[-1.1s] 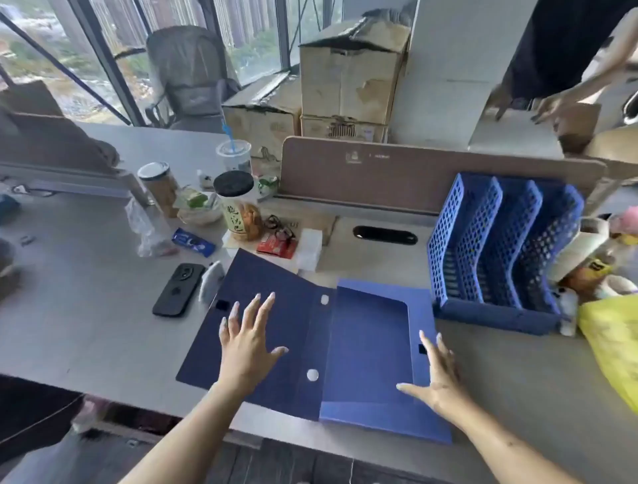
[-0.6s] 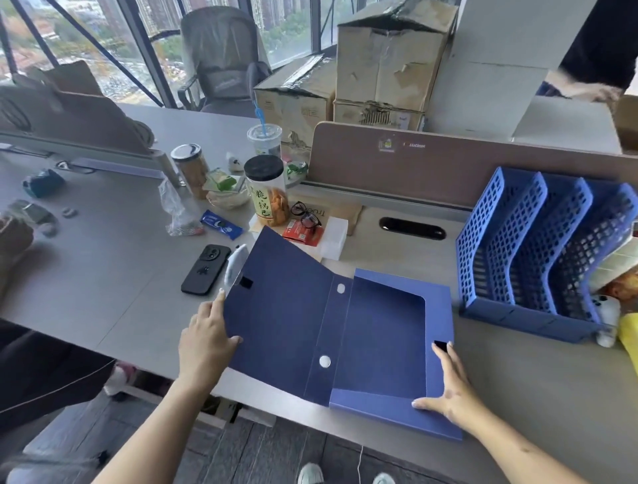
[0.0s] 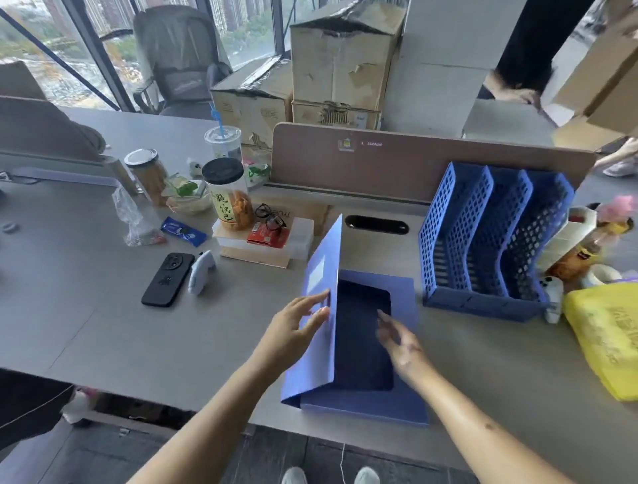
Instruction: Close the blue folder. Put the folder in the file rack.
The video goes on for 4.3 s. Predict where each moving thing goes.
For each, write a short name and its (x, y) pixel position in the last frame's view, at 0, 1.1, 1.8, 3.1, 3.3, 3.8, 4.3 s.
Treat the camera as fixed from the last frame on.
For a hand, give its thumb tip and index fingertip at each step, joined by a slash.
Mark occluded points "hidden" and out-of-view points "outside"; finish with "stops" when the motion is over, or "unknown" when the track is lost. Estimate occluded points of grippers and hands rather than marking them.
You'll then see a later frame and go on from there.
blue box folder: (349, 339) (368, 343) (369, 344) (462, 244) (521, 237) (526, 219) (505, 188)
left hand: (328, 310)/(332, 291) (379, 351)/(328, 309) (377, 354)/(329, 310) (442, 272)/(411, 205) (489, 229)/(452, 176) (560, 180)/(532, 139) (521, 189)/(502, 136)
right hand: (374, 327)/(375, 311) (409, 357)/(422, 335) (412, 361)/(416, 330) (513, 252)/(541, 220) (550, 253)/(600, 221) (528, 236)/(589, 211) (486, 220)/(534, 209)

